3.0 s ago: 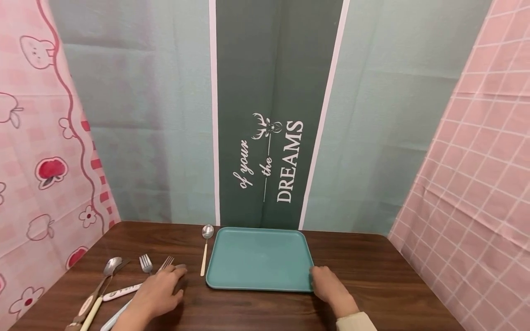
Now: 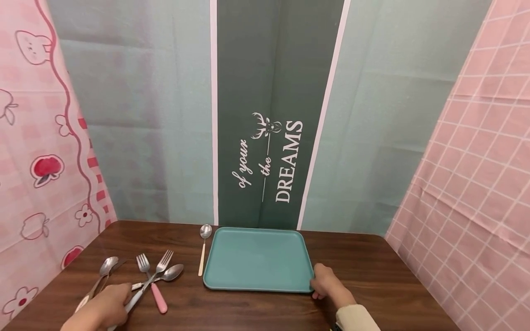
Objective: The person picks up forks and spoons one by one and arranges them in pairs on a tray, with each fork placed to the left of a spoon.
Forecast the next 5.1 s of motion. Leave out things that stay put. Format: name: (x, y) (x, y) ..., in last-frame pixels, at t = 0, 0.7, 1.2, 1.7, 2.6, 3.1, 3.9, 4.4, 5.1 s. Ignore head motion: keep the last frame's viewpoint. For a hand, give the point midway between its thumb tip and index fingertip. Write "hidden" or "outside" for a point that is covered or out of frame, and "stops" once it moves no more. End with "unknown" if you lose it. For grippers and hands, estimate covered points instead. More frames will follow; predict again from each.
fork with light blue handle: hidden (148, 284) (160, 280) (172, 275) (198, 263) (209, 258) (216, 257) stops

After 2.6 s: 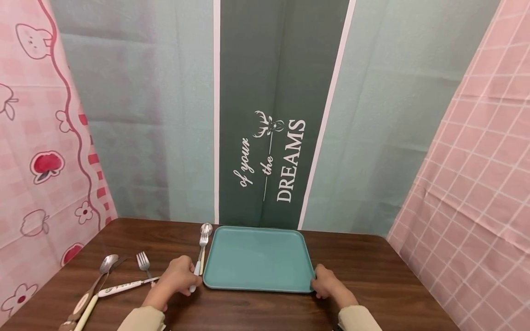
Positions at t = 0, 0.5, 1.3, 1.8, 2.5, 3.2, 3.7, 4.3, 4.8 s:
fork with light blue handle: (199, 262) (210, 258) (217, 256) stops
left hand: (197, 283) (208, 278) (217, 276) (218, 273) (219, 273) (221, 273) stops

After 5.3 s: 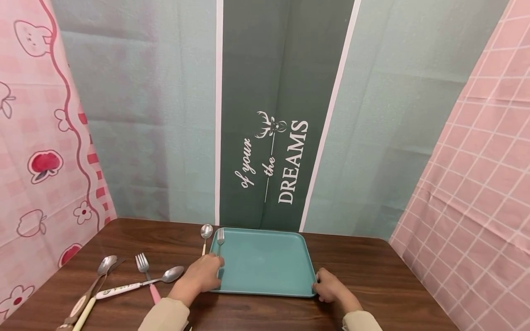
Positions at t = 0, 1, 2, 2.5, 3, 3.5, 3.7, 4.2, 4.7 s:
left hand: (223, 278) (203, 281) (164, 285) (151, 288) (141, 292) unknown

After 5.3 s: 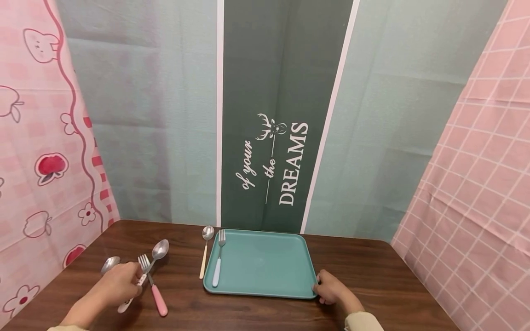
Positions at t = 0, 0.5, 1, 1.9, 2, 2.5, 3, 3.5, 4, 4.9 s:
spoon with white patterned handle: (143, 277) (147, 277) (156, 275) (176, 269) (180, 267) (191, 263) (202, 259) (206, 257) (217, 255) (230, 257)
left hand: (138, 288) (143, 287) (154, 286) (176, 280) (178, 279) (191, 274) (202, 271) (208, 269) (218, 267) (230, 270)

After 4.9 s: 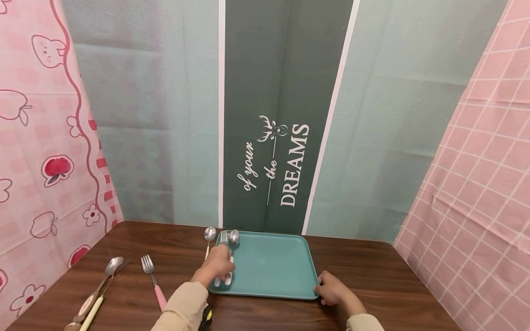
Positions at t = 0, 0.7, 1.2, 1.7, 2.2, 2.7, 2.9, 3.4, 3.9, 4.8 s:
left hand: (231, 270) (236, 269) (238, 269) (238, 268) (242, 268) (251, 278) (250, 279) (243, 276) (225, 278) (202, 293)

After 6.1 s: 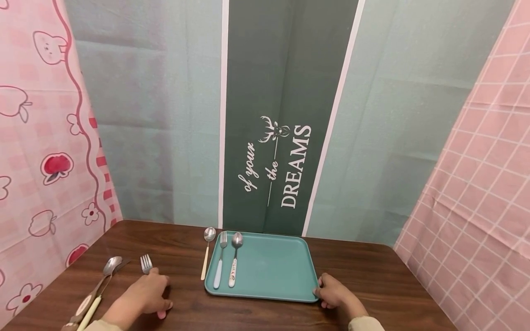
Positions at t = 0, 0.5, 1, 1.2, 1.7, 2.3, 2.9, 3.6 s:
fork with pink handle: (154, 287) (147, 288) (148, 288) (149, 288) (151, 282) (153, 282) (172, 276) (189, 266)
left hand: (172, 302) (156, 304) (148, 305) (148, 306) (147, 301) (150, 301) (173, 295) (194, 279)

